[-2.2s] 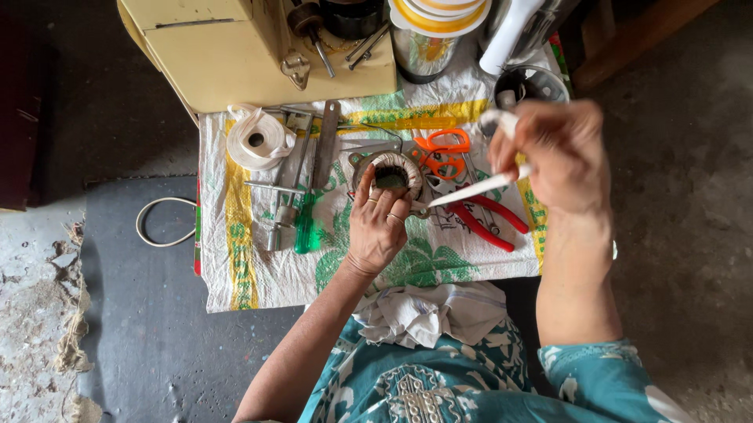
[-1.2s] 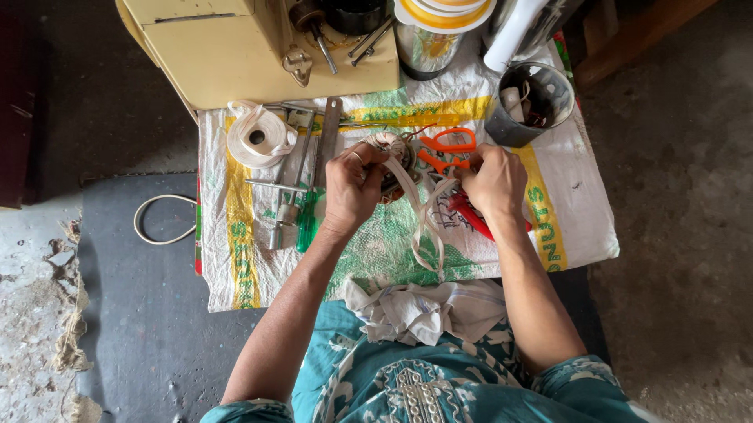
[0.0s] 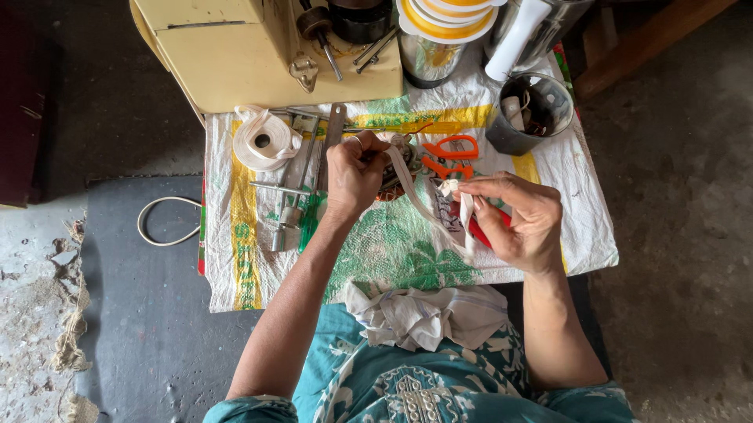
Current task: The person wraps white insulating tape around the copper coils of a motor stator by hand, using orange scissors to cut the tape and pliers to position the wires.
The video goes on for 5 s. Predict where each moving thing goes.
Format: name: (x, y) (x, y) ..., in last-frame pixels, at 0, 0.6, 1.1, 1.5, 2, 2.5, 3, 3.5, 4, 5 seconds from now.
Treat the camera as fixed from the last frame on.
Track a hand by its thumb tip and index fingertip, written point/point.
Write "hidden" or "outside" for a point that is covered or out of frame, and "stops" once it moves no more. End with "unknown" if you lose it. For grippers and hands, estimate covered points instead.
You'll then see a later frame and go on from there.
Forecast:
strip of white insulating tape: (438, 223) (402, 176) (372, 219) (404, 252) (405, 241) (407, 240) (407, 239) (408, 239) (408, 235) (422, 204)
left hand: (383, 156)/(384, 147) (380, 156)/(383, 148) (373, 155)/(382, 149) (372, 159)/(381, 151) (369, 168)/(378, 158) (369, 170)/(377, 161) (372, 174)/(377, 168) (377, 176)/(378, 171) (379, 180)/(384, 171) (412, 202)/(415, 192)
right hand: (481, 196)/(470, 185) (417, 167)/(417, 163) (374, 280)/(363, 275) (452, 176)/(445, 165) (425, 169)/(425, 160) (428, 181)/(426, 181) (417, 183)/(421, 183) (413, 185)/(415, 181) (412, 187)/(414, 185) (407, 172)/(399, 165)

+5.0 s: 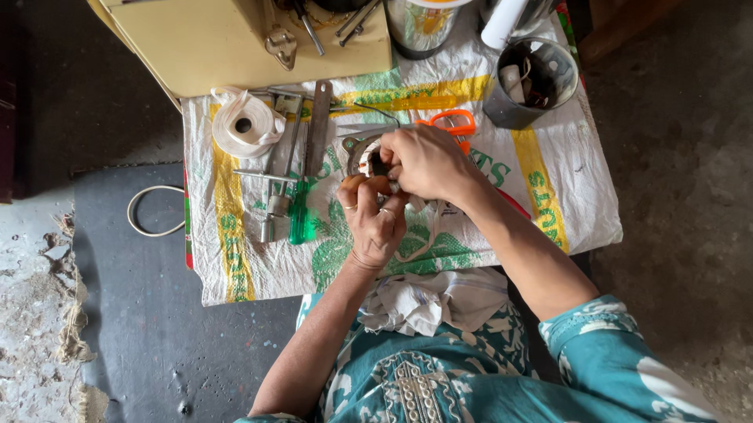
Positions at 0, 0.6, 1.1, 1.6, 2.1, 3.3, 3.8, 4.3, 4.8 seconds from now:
strip of white insulating tape: (413, 202) (438, 129) (438, 183) (421, 213) (416, 183) (416, 201) (431, 217) (477, 247) (409, 198)
right hand: (396, 168)/(387, 161) (494, 49)/(498, 57) (459, 161)/(459, 152) (428, 231)/(433, 227) (426, 189)/(429, 175) (431, 200)/(434, 186) (446, 230)/(434, 227) (483, 242)/(466, 213) (410, 214)/(422, 220)

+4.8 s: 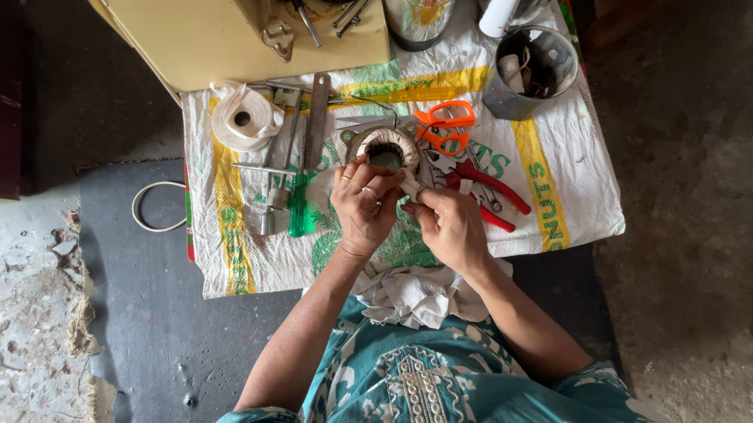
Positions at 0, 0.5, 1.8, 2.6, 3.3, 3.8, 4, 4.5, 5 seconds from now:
strip of white insulating tape: (412, 188) (468, 200) (472, 200) (470, 203) stops
right hand: (412, 205)/(424, 211) (432, 228)/(431, 231) (418, 214)/(419, 208) (417, 224)/(415, 228) (410, 210)/(410, 201) (418, 209)/(414, 200) (418, 210)/(415, 205) (414, 219)/(412, 199) (413, 219)/(413, 214)

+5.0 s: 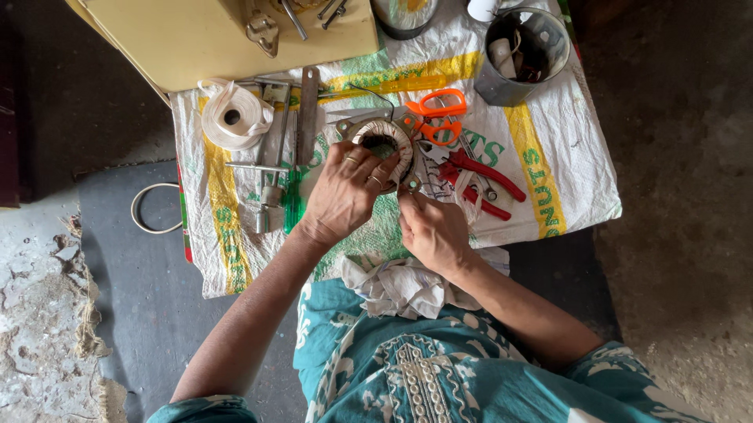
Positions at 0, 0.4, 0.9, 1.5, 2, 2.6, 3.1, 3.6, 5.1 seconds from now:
tape-wrapped motor stator: (379, 148) (383, 165) (381, 167) (384, 165) (375, 167) (380, 165) (362, 153) stops
strip of white insulating tape: (465, 195) (394, 180) (392, 165) (393, 171) (384, 152) (390, 169) (461, 195) stops
left hand: (382, 180)/(394, 153) (380, 173)/(389, 141) (372, 166)/(385, 140) (373, 168)/(384, 139) (376, 165)/(386, 135) (378, 171)/(386, 143) (376, 182)/(378, 155) (396, 170)/(388, 127) (386, 173)/(380, 159)
right hand: (406, 210)/(406, 204) (406, 195)/(403, 187) (397, 182)/(397, 185) (388, 194)/(395, 196) (386, 166)/(389, 172) (387, 192)/(391, 199) (391, 202)/(394, 204) (391, 200)/(396, 203) (398, 203)/(393, 200)

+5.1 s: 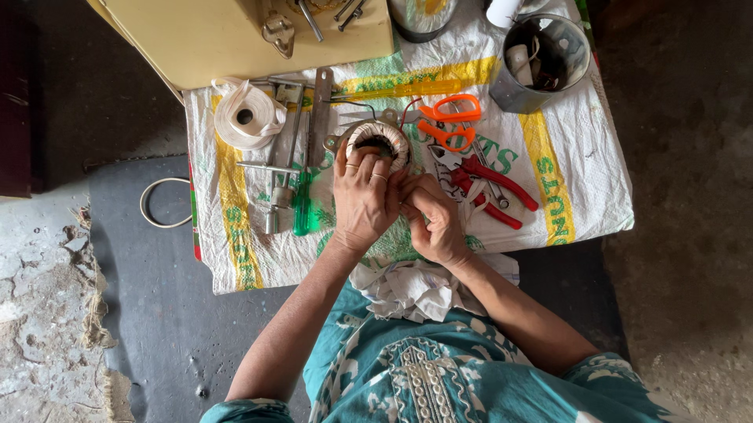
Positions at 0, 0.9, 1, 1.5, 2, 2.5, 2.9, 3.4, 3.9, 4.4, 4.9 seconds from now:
strip of white insulating tape: (472, 197) (475, 195) (473, 193) (464, 198) (391, 190) (416, 243) (420, 244) (421, 247) (462, 203) stops
left hand: (395, 173)/(389, 159) (391, 181)/(389, 153) (381, 189)/(374, 165) (393, 189)/(394, 194) (395, 218)/(398, 213) (387, 191)/(387, 141) (407, 188)/(425, 139) (402, 184)/(417, 136) (404, 189)/(399, 132) (394, 180)/(396, 156) (386, 184)/(399, 163)
right hand: (406, 204)/(402, 200) (406, 203)/(405, 206) (405, 207)/(404, 208) (394, 242)/(396, 238) (391, 185)/(394, 187) (404, 180)/(394, 187) (404, 186)/(393, 193) (402, 186)/(394, 199) (404, 194)/(399, 196) (405, 194)/(398, 198) (397, 201)/(399, 206)

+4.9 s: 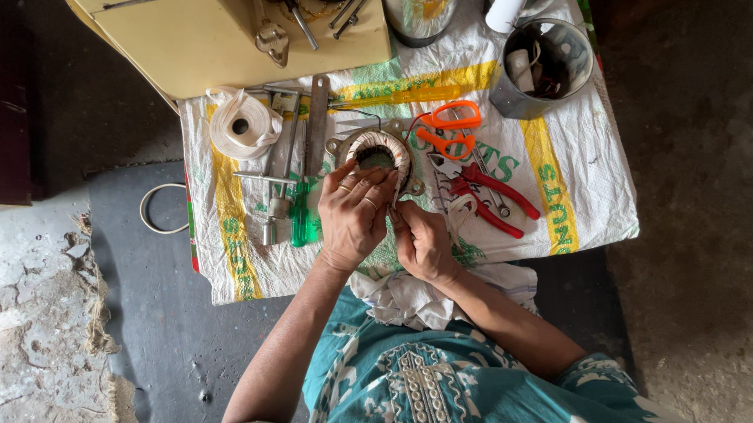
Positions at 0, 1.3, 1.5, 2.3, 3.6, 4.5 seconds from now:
strip of white insulating tape: (458, 208) (460, 210) (460, 209) (460, 207) (459, 213) (404, 254)
left hand: (383, 195)/(396, 173) (393, 194)/(387, 174) (393, 196)/(389, 176) (390, 192)/(384, 164) (378, 195)/(387, 176) (371, 204)/(372, 197)
right hand: (394, 212)/(396, 217) (389, 209)/(396, 218) (384, 216)/(394, 214) (389, 211)/(395, 205) (383, 215)/(381, 211) (395, 196)/(382, 176)

